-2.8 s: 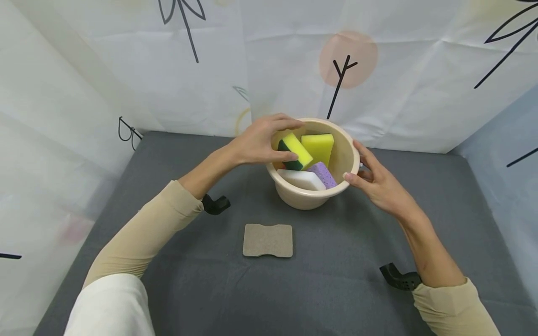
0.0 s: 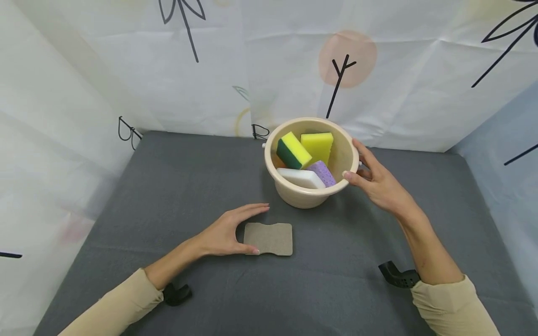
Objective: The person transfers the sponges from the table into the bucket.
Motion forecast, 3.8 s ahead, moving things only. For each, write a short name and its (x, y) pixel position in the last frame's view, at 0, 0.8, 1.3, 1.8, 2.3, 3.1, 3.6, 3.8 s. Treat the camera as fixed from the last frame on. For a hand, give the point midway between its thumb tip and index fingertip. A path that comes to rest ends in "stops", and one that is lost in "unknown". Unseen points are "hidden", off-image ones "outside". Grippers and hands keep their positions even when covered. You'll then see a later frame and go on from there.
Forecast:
gray-brown contoured sponge: (268, 239) (268, 239) (269, 240) (277, 237) (286, 225) (314, 185) (332, 143) (338, 131)
left hand: (262, 231) (272, 242) (273, 241) (281, 239) (286, 227) (313, 184) (334, 142) (338, 131)

